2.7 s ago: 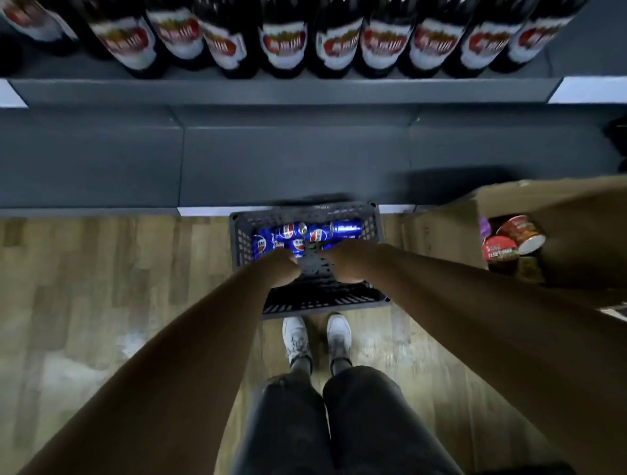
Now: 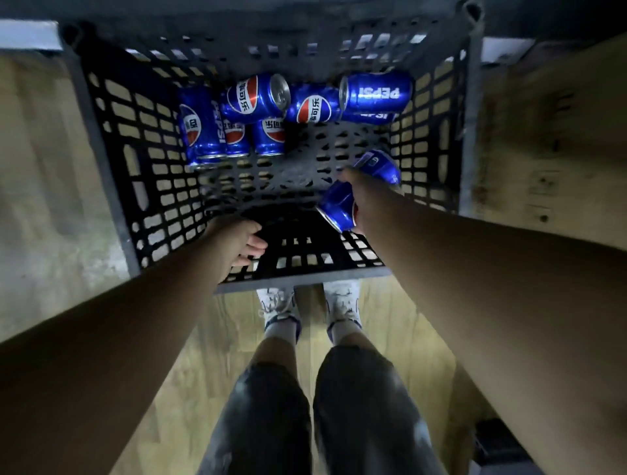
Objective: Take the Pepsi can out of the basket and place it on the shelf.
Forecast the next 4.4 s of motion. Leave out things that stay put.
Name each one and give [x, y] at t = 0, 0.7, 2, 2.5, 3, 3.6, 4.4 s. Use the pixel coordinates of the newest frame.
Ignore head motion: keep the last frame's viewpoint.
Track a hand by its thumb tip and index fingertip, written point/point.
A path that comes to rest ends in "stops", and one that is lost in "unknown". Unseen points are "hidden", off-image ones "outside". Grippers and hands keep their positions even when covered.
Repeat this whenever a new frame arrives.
blue Pepsi can: [357, 191] [626, 218] hidden hidden hidden hidden hidden
left hand: [256, 224]/[267, 231] [427, 256]/[472, 344] unknown

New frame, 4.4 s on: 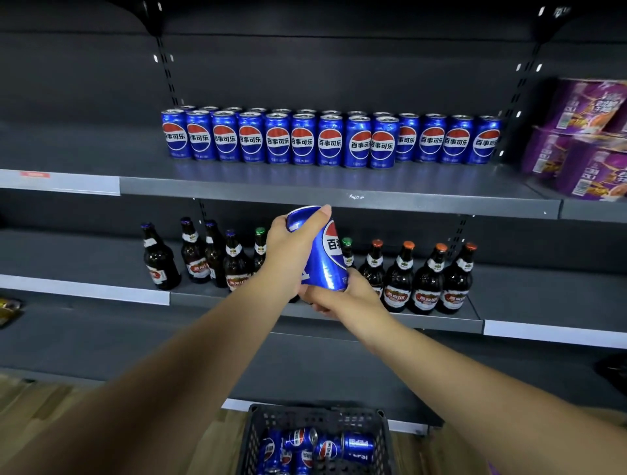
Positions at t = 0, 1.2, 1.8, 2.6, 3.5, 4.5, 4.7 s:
blue Pepsi can: [318, 249] [303, 246] [317, 233] [368, 155] [414, 156] [415, 151] [414, 150]
left hand: [330, 204]/[312, 214] [310, 203]/[311, 210] [282, 197]/[309, 213] [335, 179]/[344, 181] [360, 172]/[367, 177] [360, 176]/[362, 176] [360, 176]/[361, 176]
right hand: [295, 289]/[311, 275] [280, 298]/[285, 265] [292, 275]/[312, 244] [337, 187]/[363, 174] [394, 179]/[418, 167] [402, 171]/[427, 166] [401, 170]/[427, 163]

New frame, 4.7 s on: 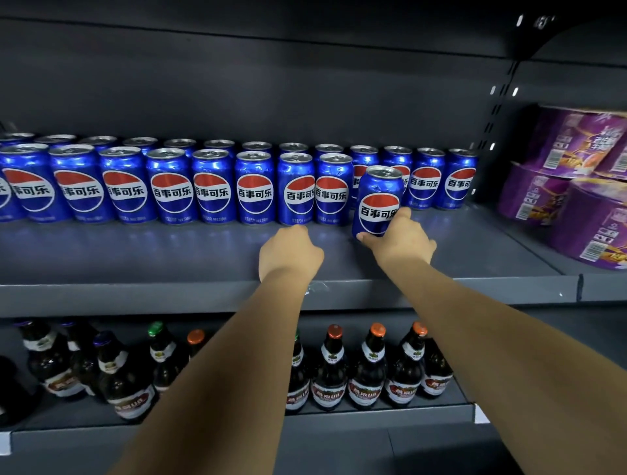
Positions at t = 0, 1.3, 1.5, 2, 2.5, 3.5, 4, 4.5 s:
blue Pepsi can: [377, 204] [372, 189] [372, 189] [373, 188] [371, 192] [371, 192] [371, 192] hidden
left hand: [302, 247]/[304, 243] [303, 246]/[304, 244] [304, 245]/[304, 244] [303, 241]/[303, 239] [296, 248]/[309, 253] [240, 430]/[249, 405] outside outside
right hand: [361, 231]/[395, 219] [360, 214]/[383, 215] [360, 215]/[382, 217] [362, 216]/[385, 211] [363, 236]/[370, 237] [305, 473]/[308, 471] outside outside

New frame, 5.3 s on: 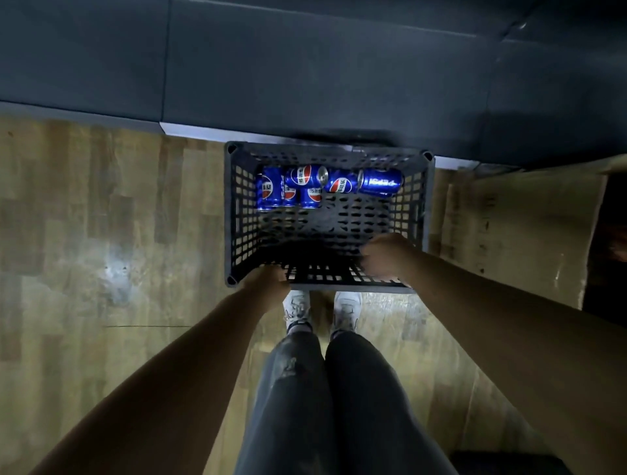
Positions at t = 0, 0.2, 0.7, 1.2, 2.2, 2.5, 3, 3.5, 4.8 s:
blue Pepsi can: [380, 181] [380, 181] [380, 181] [379, 182] [360, 219] [359, 231] [367, 256] [383, 279] hidden
left hand: [283, 281]/[282, 284] [288, 279]/[289, 282] [296, 252]/[300, 255] [307, 238]/[308, 240] [309, 248]/[309, 250] [304, 257]/[307, 258] [315, 272]/[323, 281] [332, 280]/[333, 286] unknown
right hand: [361, 252]/[362, 253] [352, 249]/[352, 254] [359, 220]/[353, 224] [371, 172]/[368, 187] [352, 209]/[357, 220] [348, 223]/[358, 229] [353, 250]/[365, 249] [362, 281]/[378, 259] unknown

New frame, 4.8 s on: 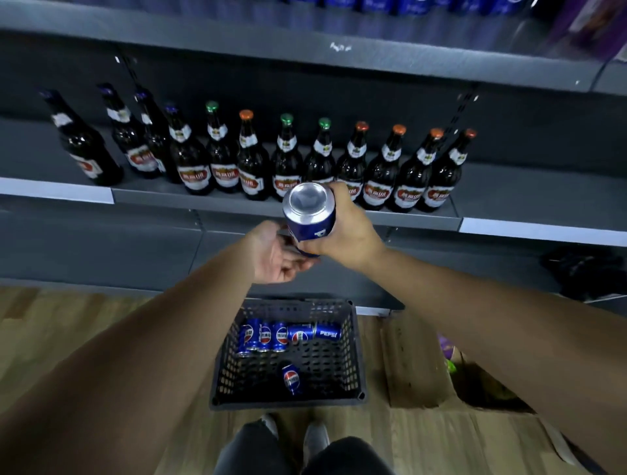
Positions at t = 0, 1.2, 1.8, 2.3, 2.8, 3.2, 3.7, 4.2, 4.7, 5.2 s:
blue Pepsi can: [311, 215] [304, 124] [289, 132] [288, 131] [295, 118] [300, 117] [296, 119] [276, 117] [266, 116] [252, 120]
left hand: [294, 230]/[311, 247] [293, 83]/[303, 98] [273, 95]/[272, 92] [293, 58]/[284, 82] [293, 58]/[298, 81] [293, 41]/[306, 64] [287, 28]/[299, 68] [280, 48]/[285, 58] [275, 25]/[271, 59] [257, 44]/[246, 62]
right hand: [298, 244]/[318, 198] [300, 155]/[320, 70] [304, 124]/[288, 143] [271, 158]/[279, 143] [266, 153]/[307, 120] [283, 149]/[275, 132] [260, 152]/[289, 130] [247, 153]/[258, 127] [229, 161]/[250, 131] [223, 151]/[256, 124]

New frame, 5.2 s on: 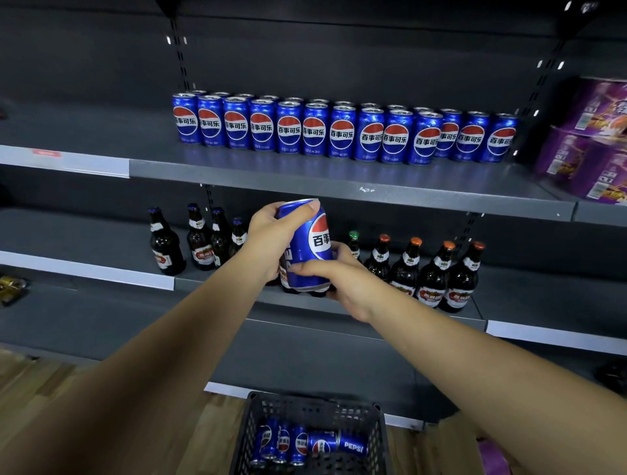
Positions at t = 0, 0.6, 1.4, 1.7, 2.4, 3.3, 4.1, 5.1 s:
blue Pepsi can: [307, 245] [310, 252] [307, 249] [326, 241] [435, 154] [452, 146] [450, 141] [454, 139]
left hand: [316, 204]/[305, 209] [315, 213]/[310, 215] [319, 219]/[323, 212] [316, 185]/[327, 200] [391, 167]/[402, 168] [427, 155]/[437, 156] [430, 162]/[434, 166] [433, 163]/[437, 169]
right hand: [288, 267]/[308, 246] [287, 283]/[315, 257] [279, 284]/[309, 258] [302, 273]/[329, 245] [411, 178]/[429, 160] [439, 166]/[455, 153] [436, 162]/[456, 151] [452, 151]/[472, 146]

